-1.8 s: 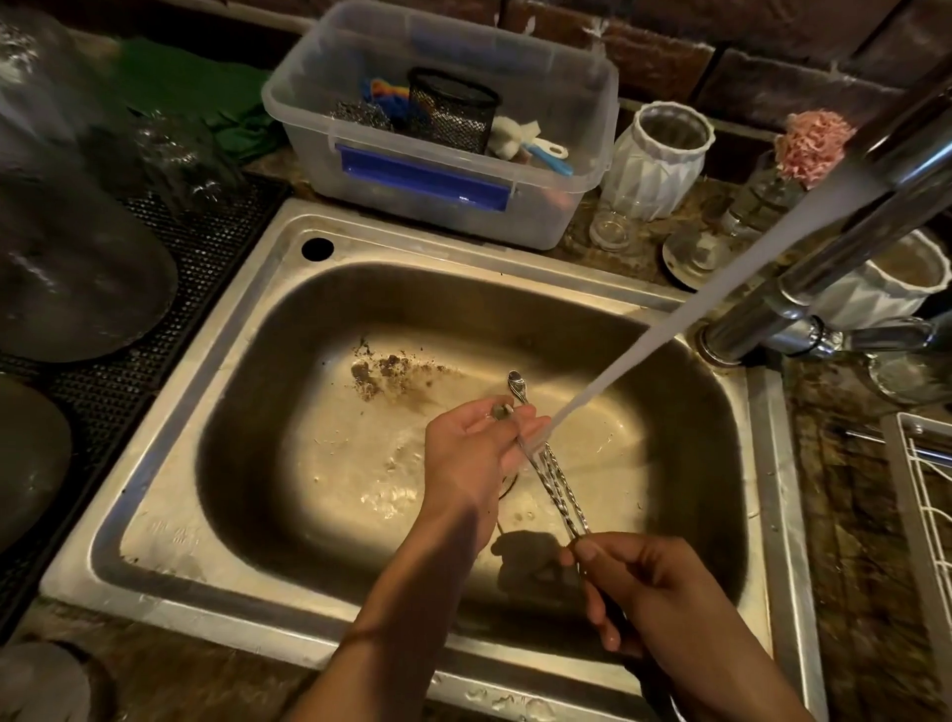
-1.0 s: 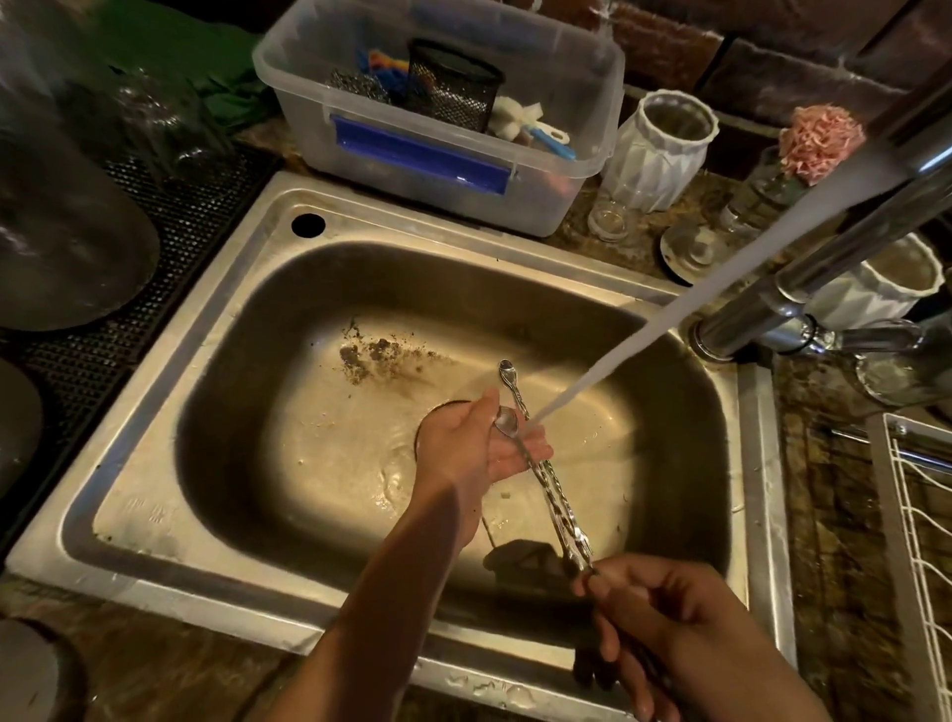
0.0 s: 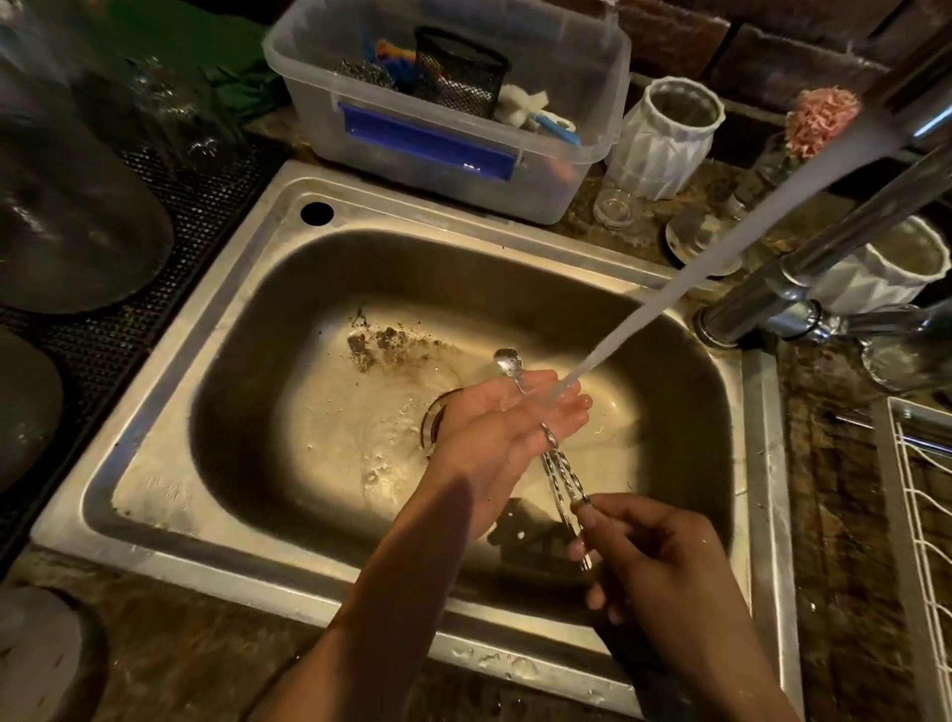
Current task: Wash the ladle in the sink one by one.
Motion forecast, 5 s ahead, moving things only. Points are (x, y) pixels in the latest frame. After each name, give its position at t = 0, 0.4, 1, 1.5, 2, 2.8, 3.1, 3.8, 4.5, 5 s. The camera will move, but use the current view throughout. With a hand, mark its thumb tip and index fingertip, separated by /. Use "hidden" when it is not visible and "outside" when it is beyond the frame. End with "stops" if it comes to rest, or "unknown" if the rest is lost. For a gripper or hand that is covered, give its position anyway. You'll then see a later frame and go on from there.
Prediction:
long twisted metal bar spoon: (559, 462) (537, 415) (524, 380) (510, 361) (519, 374) (537, 412) (545, 461) (564, 504) (512, 446) (546, 450)
left hand: (561, 394)/(563, 385) (570, 403)/(578, 384) (517, 327)/(543, 317) (485, 296)/(517, 277) (507, 308)/(534, 296) (521, 355)/(550, 348) (496, 352)/(518, 343) (505, 404)/(523, 412) (503, 401)/(520, 409) (484, 418)/(508, 430)
right hand: (580, 508)/(568, 515) (547, 435)/(527, 446) (562, 359)/(506, 377) (567, 355)/(507, 390) (540, 412)/(522, 421) (575, 474)/(555, 478) (590, 532)/(571, 541) (609, 573)/(595, 582) (511, 450)/(510, 442) (567, 456)/(558, 461)

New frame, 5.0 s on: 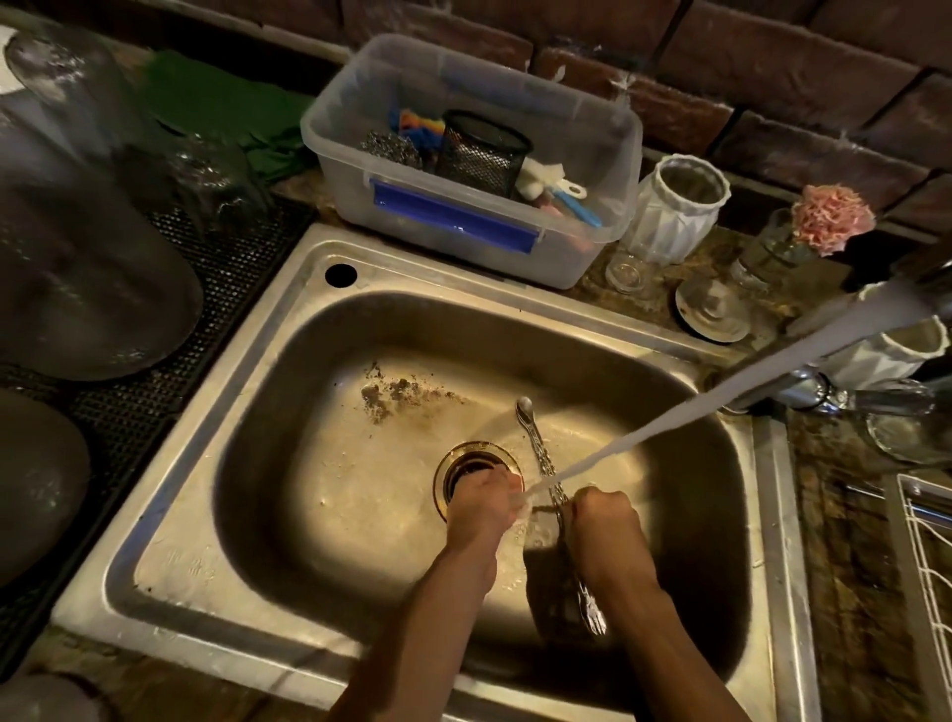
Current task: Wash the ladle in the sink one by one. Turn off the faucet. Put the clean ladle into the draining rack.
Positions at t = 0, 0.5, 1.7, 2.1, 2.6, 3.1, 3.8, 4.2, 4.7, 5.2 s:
long twisted metal bar spoon: (558, 506) (562, 512) (562, 512) (562, 512) (562, 512) (559, 507) (555, 510) (567, 506) (609, 578) outside
left hand: (498, 475)/(522, 489) (507, 482)/(530, 491) (418, 622)/(406, 569) (446, 572)/(465, 546) (553, 448)/(547, 472) (561, 458)/(554, 474) (552, 438)/(545, 449) (551, 451)/(548, 451) (610, 442)/(593, 448) outside
right hand: (581, 517)/(572, 521) (575, 505)/(584, 530) (755, 453)/(881, 409) (667, 535)/(657, 514) (600, 524)/(588, 523) (569, 522)/(577, 514) (568, 532)/(562, 528) (576, 546)/(569, 546) (652, 657)/(635, 637) unknown

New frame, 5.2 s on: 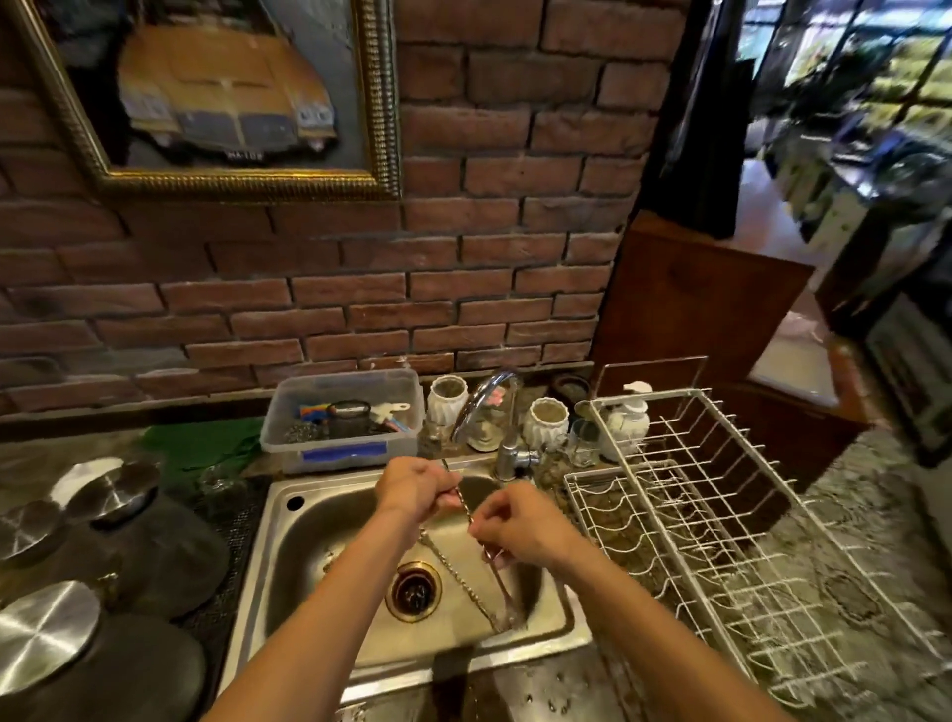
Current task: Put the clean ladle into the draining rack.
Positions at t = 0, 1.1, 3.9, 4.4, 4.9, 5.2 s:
long twisted metal bar spoon: (473, 525) (719, 519) hidden hidden hidden (703, 505)
long twisted metal bar spoon: (458, 579) (458, 579) (454, 571) (455, 575) (448, 555) (444, 548)
left hand: (461, 478)/(456, 481) (699, 455)/(685, 451) (447, 558)/(441, 571) (448, 575)/(449, 577) (437, 552)/(438, 542) (434, 544)/(430, 539)
right hand: (473, 529)/(472, 531) (727, 501)/(732, 506) (463, 583)/(470, 581) (469, 579)/(470, 582) (456, 569)/(459, 571) (452, 562)/(451, 564)

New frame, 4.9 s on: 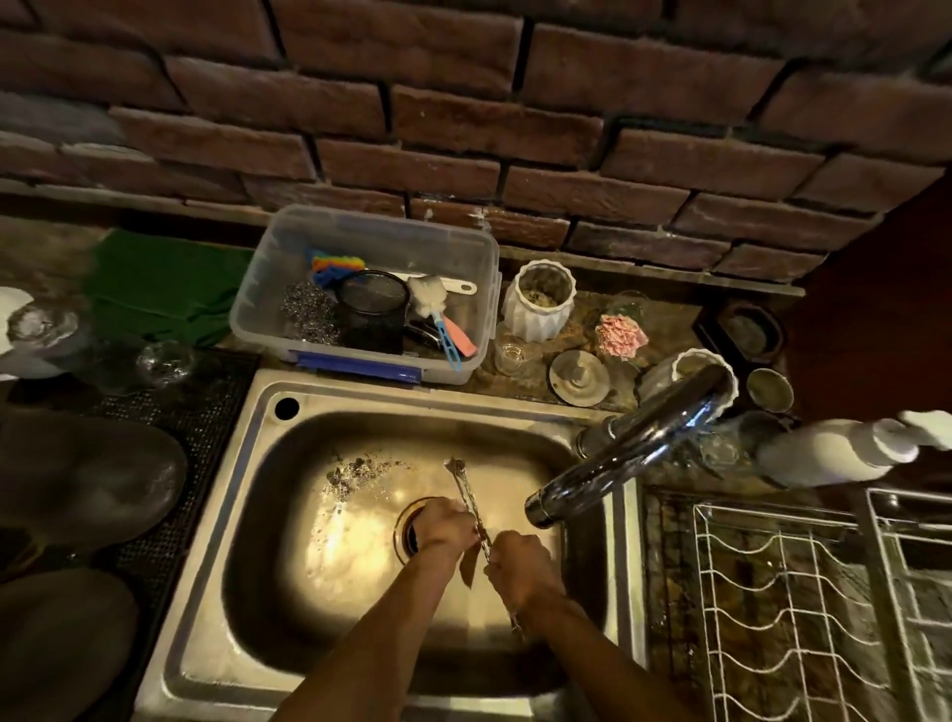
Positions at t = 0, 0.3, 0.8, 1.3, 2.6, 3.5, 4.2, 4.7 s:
long twisted metal bar spoon: (483, 542) (478, 566) (473, 655) outside outside outside outside outside
left hand: (471, 521)/(474, 515) (467, 536)/(461, 535) (454, 581)/(461, 607) outside outside outside (732, 682)/(746, 690) (475, 557)/(483, 564)
right hand: (490, 564)/(494, 558) (484, 593)/(483, 602) (476, 691)/(477, 702) outside outside outside outside (574, 629)/(579, 617)

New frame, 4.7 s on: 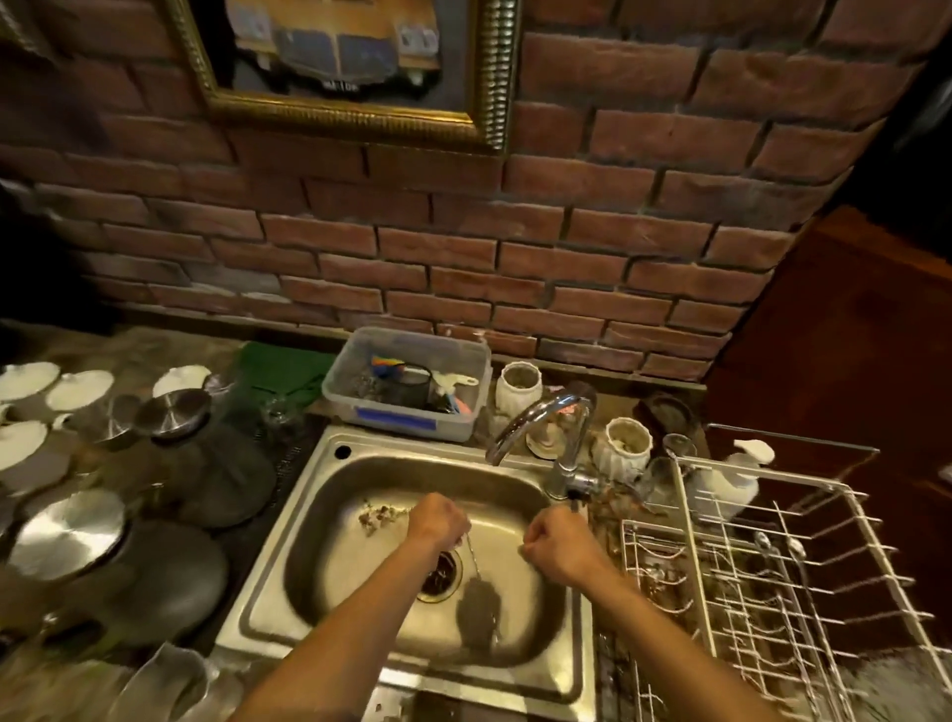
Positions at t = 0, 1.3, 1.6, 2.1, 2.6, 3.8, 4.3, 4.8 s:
long twisted metal bar spoon: (478, 575) (479, 575) (480, 573) (479, 574) (466, 550) (565, 602) (820, 659) (810, 663)
left hand: (461, 521)/(467, 529) (463, 549)/(463, 552) (467, 548)/(463, 552) (467, 552)/(462, 553) (459, 529)/(456, 532) (547, 505)/(546, 500) (779, 576)/(789, 588) (755, 574)/(779, 581)
right hand: (519, 553)/(524, 550) (484, 576)/(487, 575) (485, 575)/(488, 575) (483, 579)/(487, 577) (465, 558)/(463, 565) (557, 602)/(569, 597) (816, 689)/(833, 685) (821, 694)/(820, 672)

